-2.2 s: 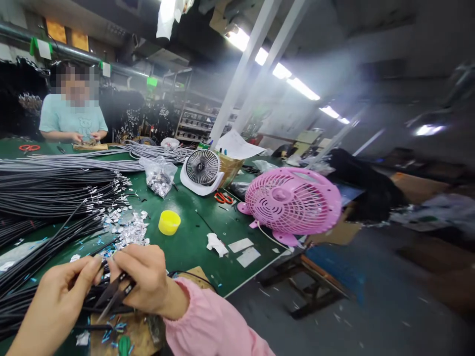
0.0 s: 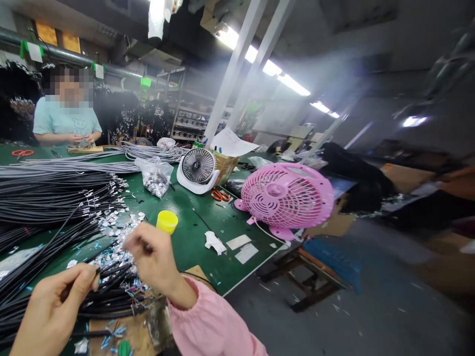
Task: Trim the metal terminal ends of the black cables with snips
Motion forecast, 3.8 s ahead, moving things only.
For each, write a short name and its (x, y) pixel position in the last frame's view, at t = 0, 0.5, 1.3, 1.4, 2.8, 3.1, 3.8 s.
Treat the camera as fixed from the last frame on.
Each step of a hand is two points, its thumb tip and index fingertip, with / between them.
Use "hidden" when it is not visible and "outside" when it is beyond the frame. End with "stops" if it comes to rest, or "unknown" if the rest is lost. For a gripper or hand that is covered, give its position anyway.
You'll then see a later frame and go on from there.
black thread snips: (146, 247) (150, 226) (130, 242) (133, 250) (129, 286) (139, 260) (132, 268)
left hand: (104, 268)/(94, 298) (107, 272)/(101, 284) (107, 271)/(106, 275) (108, 269)/(102, 289) (105, 263)/(99, 283) (113, 269)/(105, 272) (111, 264)/(109, 259)
right hand: (117, 240)/(119, 252) (119, 231)/(131, 248) (94, 253)/(109, 265) (96, 252)/(113, 264) (109, 260)/(104, 268) (112, 260)/(113, 275) (106, 265)/(111, 283)

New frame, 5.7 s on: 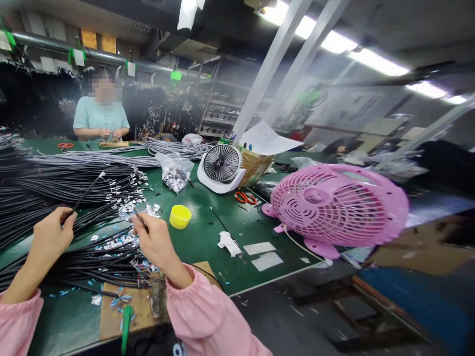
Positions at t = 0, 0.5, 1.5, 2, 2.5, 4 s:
black thread snips: (141, 221) (141, 229) (145, 240) (147, 237) (147, 242) (147, 228)
black cable: hidden (111, 218) (113, 229) (111, 232) (118, 235) (114, 240)
right hand: (129, 218)/(128, 231) (127, 225)/(121, 217) (122, 229)/(114, 233) (120, 232)/(115, 232) (128, 236)/(122, 250) (125, 226)/(134, 243)

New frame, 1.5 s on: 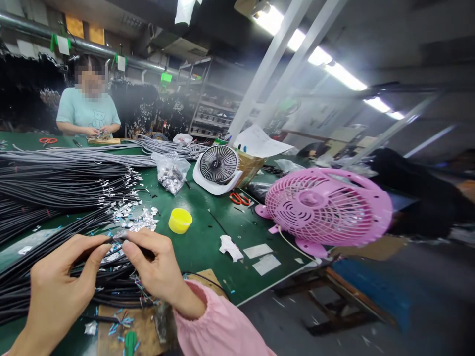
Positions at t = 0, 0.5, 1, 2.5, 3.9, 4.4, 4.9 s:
black thread snips: (145, 252) (148, 249) (148, 255) (147, 238) (140, 249) (143, 259) (146, 257)
black cable: (108, 241) (105, 246) (114, 248) (110, 257) (101, 249) stops
left hand: (106, 243)/(112, 243) (114, 241)/(107, 263) (116, 245)/(118, 260) (124, 245)/(111, 278) (95, 248)/(101, 248) unknown
right hand: (118, 241)/(108, 245) (116, 245)/(110, 245) (125, 248)/(119, 267) (122, 236)/(132, 256) (116, 247)/(112, 232) (111, 259)/(110, 261) (117, 255)/(116, 258)

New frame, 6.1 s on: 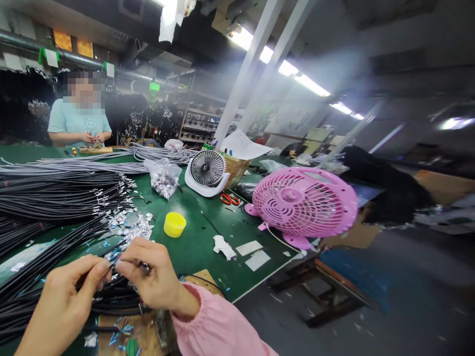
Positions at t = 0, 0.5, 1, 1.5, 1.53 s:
black thread snips: (145, 267) (143, 250) (186, 217) (140, 259) (140, 260)
left hand: (119, 260)/(108, 288) (114, 261)/(102, 294) (115, 263)/(105, 288) (111, 265)/(110, 267) (112, 266)/(110, 268)
right hand: (109, 263)/(117, 276) (107, 259)/(118, 275) (145, 218)/(155, 237) (120, 258)/(119, 266) (120, 258)/(119, 266)

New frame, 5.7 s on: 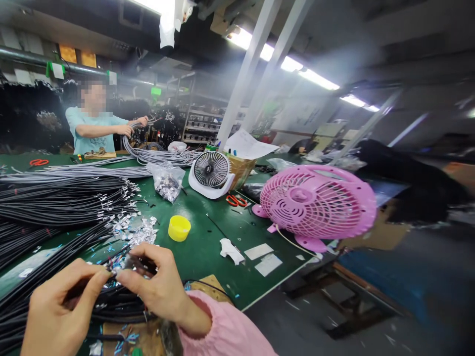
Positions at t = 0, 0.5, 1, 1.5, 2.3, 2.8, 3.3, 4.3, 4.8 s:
black thread snips: (145, 264) (135, 278) (122, 291) (148, 251) (176, 227) (130, 298) (152, 252) (140, 268) (150, 256)
black cable: (105, 270) (107, 271) (111, 274) (118, 274) (106, 284) (112, 272) (123, 272) (118, 269) (112, 272)
right hand: (111, 274)/(121, 269) (111, 269)/(116, 278) (111, 274)/(121, 288) (114, 260)/(123, 278) (143, 236)/(154, 252) (119, 279)/(128, 290) (122, 259)/(137, 278) (135, 265)/(124, 265) (114, 250)/(126, 272)

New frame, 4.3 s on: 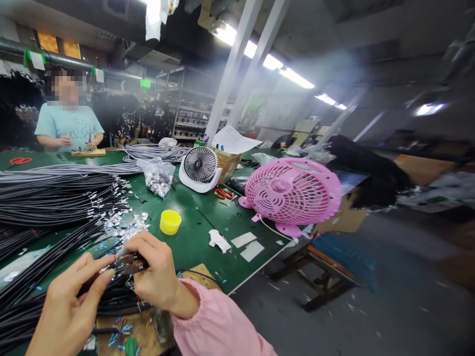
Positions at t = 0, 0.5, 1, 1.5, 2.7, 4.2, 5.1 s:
black thread snips: (132, 263) (141, 250) (144, 252) (143, 261) (150, 246) (140, 240) (138, 256)
black cable: hidden hidden hidden hidden hidden (98, 244) (104, 257)
left hand: (121, 271)/(118, 271) (112, 276)/(107, 278) (118, 274)/(108, 285) (119, 277)/(109, 277) unknown
right hand: (127, 261)/(116, 262) (105, 248)/(118, 269) (109, 266)/(115, 266) (118, 262)/(124, 271) (123, 243)/(112, 238) (116, 239)/(114, 243) (107, 251)/(122, 272)

